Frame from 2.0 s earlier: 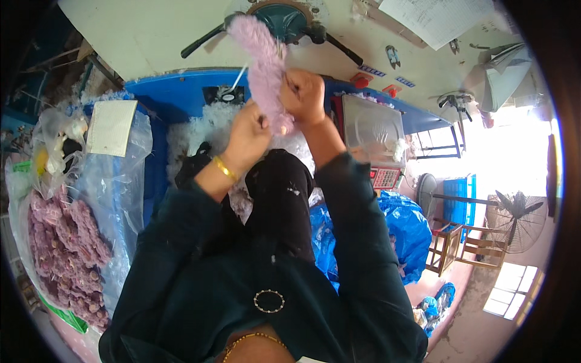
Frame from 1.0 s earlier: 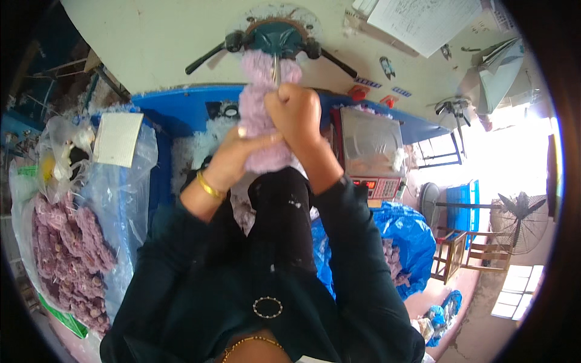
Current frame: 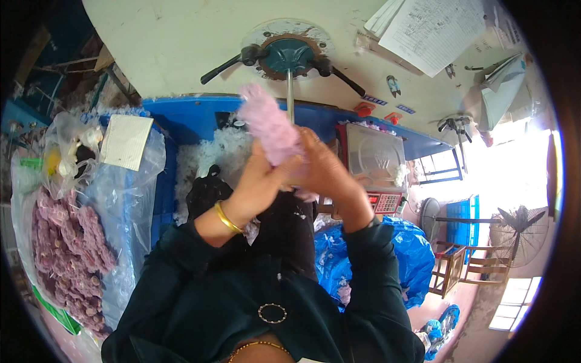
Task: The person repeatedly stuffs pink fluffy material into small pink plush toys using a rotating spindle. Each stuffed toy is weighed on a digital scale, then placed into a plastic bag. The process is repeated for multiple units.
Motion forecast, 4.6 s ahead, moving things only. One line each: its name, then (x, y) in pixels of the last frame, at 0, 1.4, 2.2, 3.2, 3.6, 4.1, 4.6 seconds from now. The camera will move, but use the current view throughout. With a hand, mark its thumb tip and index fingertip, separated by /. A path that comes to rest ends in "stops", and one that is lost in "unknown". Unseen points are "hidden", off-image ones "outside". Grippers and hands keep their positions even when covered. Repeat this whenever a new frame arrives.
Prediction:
pink plush bunny: (275, 134) (337, 150) (373, 166) (290, 137) hidden hidden hidden
pink plush bunny: hidden hidden (88, 206) (213, 183) (234, 187) (274, 226) (267, 194)
left hand: (294, 160)/(282, 131) (236, 192)/(238, 173) (95, 210)/(90, 207) (192, 157)/(206, 148) (224, 168)/(234, 159) (236, 238)/(262, 202) (256, 194)/(265, 189)
right hand: (284, 172)/(289, 127) (329, 173)/(335, 155) (379, 152)/(387, 156) (276, 168)/(302, 132) (341, 236)/(343, 206) (297, 199)/(293, 180) (313, 178)/(298, 175)

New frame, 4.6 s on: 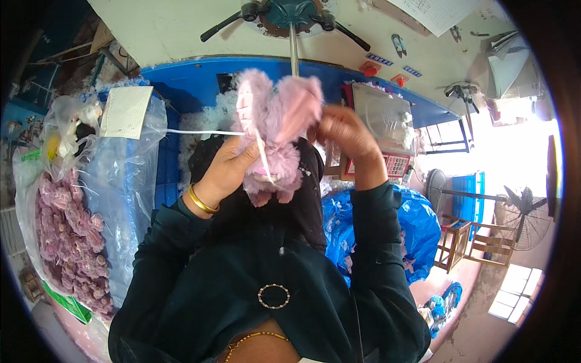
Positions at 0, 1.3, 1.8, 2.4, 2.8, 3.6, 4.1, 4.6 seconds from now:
pink plush bunny: (272, 145) (303, 101) (287, 85) (314, 100) (297, 76) (288, 116) (283, 60) (282, 98)
left hand: (260, 145)/(270, 141) (276, 102)/(281, 91) (280, 69)/(284, 72) (284, 110)/(285, 93) (299, 108)/(283, 87) (267, 109)/(280, 103) (286, 99)/(290, 97) (291, 137)/(285, 124)
right hand: (320, 125)/(304, 125) (305, 112)/(301, 95) (303, 36)/(312, 48) (311, 103)/(305, 86) (305, 28)/(308, 35) (285, 115)/(282, 116) (286, 51)/(298, 53) (288, 87)/(300, 91)

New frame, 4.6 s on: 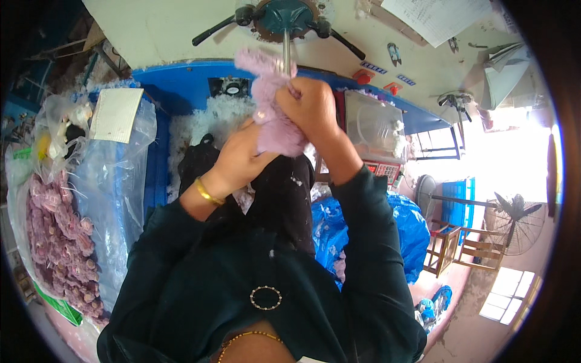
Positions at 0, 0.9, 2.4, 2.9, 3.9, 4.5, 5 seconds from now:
pink plush bunny: (273, 107) (267, 86) (269, 73) (273, 116) (282, 95) (286, 102) (286, 91)
left hand: (281, 148)/(275, 133) (287, 103)/(281, 103) (279, 100)/(282, 87) (244, 106)/(264, 105) (287, 119)/(277, 90) (283, 125)/(270, 93) (273, 110)/(269, 91)
right hand: (280, 95)/(292, 99) (274, 66)/(285, 74) (279, 64)/(288, 72) (282, 97)/(296, 105) (271, 126)/(290, 86) (265, 129)/(297, 85) (267, 112)/(292, 80)

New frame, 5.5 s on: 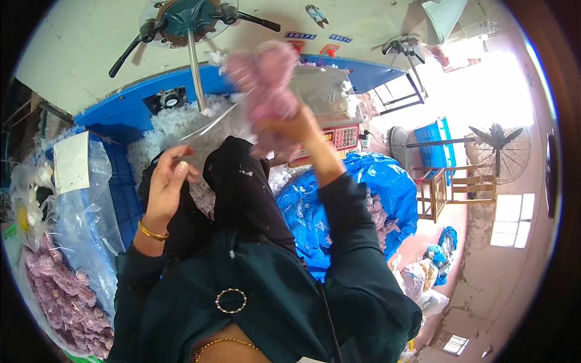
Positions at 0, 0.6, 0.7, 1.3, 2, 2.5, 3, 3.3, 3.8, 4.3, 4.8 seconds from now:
pink plush bunny: (268, 95) (327, 102) (327, 102) (286, 141) hidden hidden hidden hidden hidden hidden hidden
pink plush bunny: hidden hidden hidden hidden (86, 221) (171, 166) (198, 150) (218, 165) (226, 153) (225, 139) (211, 124)
left hand: (189, 162)/(191, 145) (165, 172)/(173, 171) (166, 172)/(174, 171) (196, 191)/(191, 179) (101, 231)/(97, 225) (118, 168)/(120, 156) (196, 166)/(199, 145) (204, 181)/(197, 163) (201, 154)/(198, 140) (206, 146)/(207, 134) (193, 123)/(196, 99)
right hand: (267, 123)/(274, 97) (370, 91)/(370, 101) (354, 87)/(356, 95) (284, 164)/(274, 144) (256, 154)/(250, 145) (180, 156)/(177, 154) (207, 152)/(208, 142) (220, 160)/(215, 156) (240, 156)/(228, 144) (244, 139)/(230, 132) (224, 117)/(225, 100)

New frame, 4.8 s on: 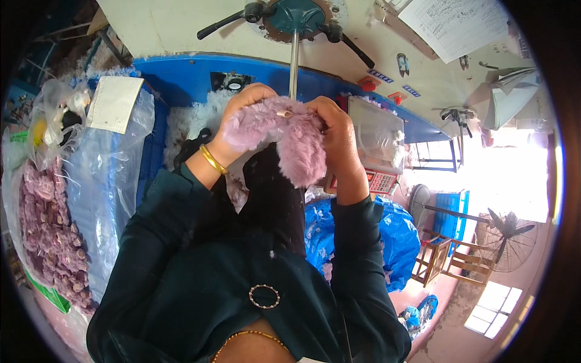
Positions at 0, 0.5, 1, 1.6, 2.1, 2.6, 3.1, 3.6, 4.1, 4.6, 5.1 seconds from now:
pink plush bunny: (284, 130) (280, 92) (312, 117) (294, 107) (279, 138) (277, 107) (280, 91) (277, 78) (273, 93) (280, 67) (280, 108)
left hand: (269, 122)/(279, 99) (275, 66)/(284, 76) (280, 119)/(280, 106) (284, 132)/(274, 113) (261, 124)/(269, 113) (265, 96)/(291, 102) (282, 142)/(278, 120) (281, 91)/(287, 92) (278, 121)/(289, 104) (286, 89)/(288, 76) (269, 125)/(283, 119)
right hand: (299, 128)/(306, 113) (304, 54)/(306, 52) (288, 110)/(305, 104) (304, 67)/(307, 69) (291, 138)/(275, 130) (282, 107)/(299, 111) (283, 78)/(297, 82) (291, 48)/(299, 53) (283, 71)/(294, 80) (287, 49)/(298, 58) (290, 90)/(305, 100)

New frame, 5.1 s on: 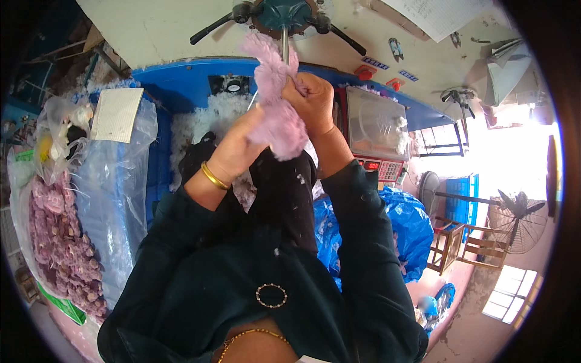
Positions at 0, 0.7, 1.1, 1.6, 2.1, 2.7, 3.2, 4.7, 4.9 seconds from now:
pink plush bunny: (275, 102) (269, 73) (270, 100) (300, 106) (296, 89) (275, 92) (288, 70) (382, 130) (345, 124)
left hand: (265, 119)/(279, 112) (287, 99)/(289, 89) (253, 124)/(265, 103) (281, 88)/(303, 93) (303, 118)/(293, 94) (283, 126)/(266, 88) (284, 83)/(265, 59) (207, 167)/(209, 161) (208, 175)/(207, 169)
right hand: (284, 84)/(300, 93) (280, 58)/(290, 67) (281, 88)/(294, 96) (303, 91)/(308, 86) (298, 128)/(301, 92) (270, 126)/(293, 84) (285, 61)/(287, 49) (388, 117)/(389, 123) (349, 135)/(353, 128)

